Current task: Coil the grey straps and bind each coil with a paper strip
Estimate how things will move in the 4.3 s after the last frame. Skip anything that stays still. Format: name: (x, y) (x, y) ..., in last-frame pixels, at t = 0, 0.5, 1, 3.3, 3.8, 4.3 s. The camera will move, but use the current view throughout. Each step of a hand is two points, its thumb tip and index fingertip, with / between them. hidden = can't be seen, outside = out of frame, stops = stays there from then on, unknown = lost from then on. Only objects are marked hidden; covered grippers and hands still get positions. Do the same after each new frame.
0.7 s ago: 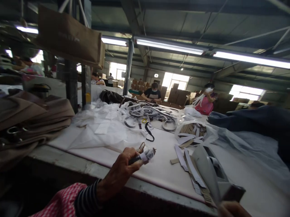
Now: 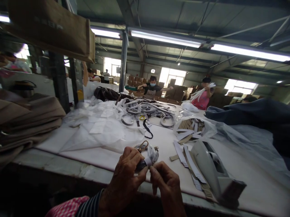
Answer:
grey strap with metal clasps: (167, 122) (167, 122) (167, 122) (167, 122) (165, 120) (161, 116)
right hand: (151, 165)/(153, 178) (148, 166)/(154, 180) (149, 165)/(148, 182) (153, 139)/(152, 135) (160, 123)/(162, 121) (156, 116)/(158, 118)

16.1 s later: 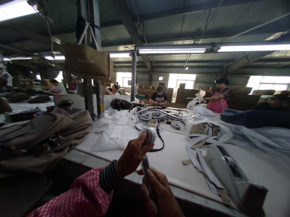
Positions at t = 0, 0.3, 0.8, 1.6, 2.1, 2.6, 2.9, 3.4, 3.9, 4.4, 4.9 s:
grey strap with metal clasps: (148, 137) (146, 151) (156, 157) (157, 160) (158, 165) (156, 162) (153, 160) (153, 156) (154, 156) (149, 152) (152, 154)
left hand: (155, 145)/(152, 144) (152, 164)/(147, 161) (156, 168)/(157, 167) (156, 167)/(157, 168) (155, 167)/(155, 166) (150, 166)/(155, 165) (151, 170)/(159, 163) (151, 164)/(156, 162) (152, 163)/(153, 166) (150, 150)/(146, 156) (149, 148)/(153, 153)
right hand: (151, 166)/(141, 172) (157, 168)/(155, 164) (165, 170)/(159, 165) (165, 170)/(160, 168) (164, 165)/(158, 162) (163, 164)/(156, 157) (155, 166)/(151, 161) (155, 164)/(153, 162) (180, 153)/(180, 150) unknown

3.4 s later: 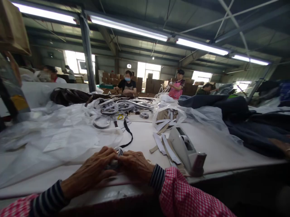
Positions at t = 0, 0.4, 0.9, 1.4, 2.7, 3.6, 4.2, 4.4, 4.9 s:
grey strap with metal clasps: (116, 158) (117, 157) (106, 158) (108, 163) (118, 162) (122, 153) (122, 161) (122, 157) (119, 166)
white paper strip: hidden hidden hidden (154, 138) (126, 165) hidden hidden hidden hidden
left hand: (114, 169)/(120, 164) (116, 167)/(117, 169) (107, 155)/(103, 165) (102, 156)/(110, 160) (114, 154)/(121, 155) (121, 160)/(119, 162) (123, 170)/(121, 171) (125, 167)/(124, 170) (120, 161)/(120, 163)
right hand: (119, 166)/(117, 164) (146, 144)/(146, 141) unknown

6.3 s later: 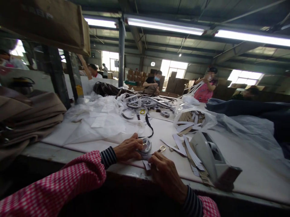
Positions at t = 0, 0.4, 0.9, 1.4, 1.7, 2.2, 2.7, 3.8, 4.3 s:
grey strap with metal clasps: (145, 146) (145, 138) (142, 142) (142, 143) (141, 144) (141, 144) (141, 146) (140, 143) (139, 143)
white paper strip: (146, 164) (147, 148) (143, 143) (141, 140) (141, 141) (140, 139) (139, 139) hidden hidden
left hand: (142, 157)/(142, 156) (145, 142)/(142, 145) (142, 137)/(141, 133) (141, 138)/(140, 135) (141, 140)/(142, 137) (139, 137)/(141, 137) (139, 140)/(139, 137) (139, 153)/(142, 149) (141, 152)/(141, 139)
right hand: (153, 165)/(149, 167) (153, 146)/(148, 155) (144, 144)/(145, 150) (148, 146)/(145, 149) (148, 146)/(146, 152) (149, 144)/(145, 148) (145, 151)/(140, 145) (145, 153)/(144, 157) (144, 147)/(140, 149)

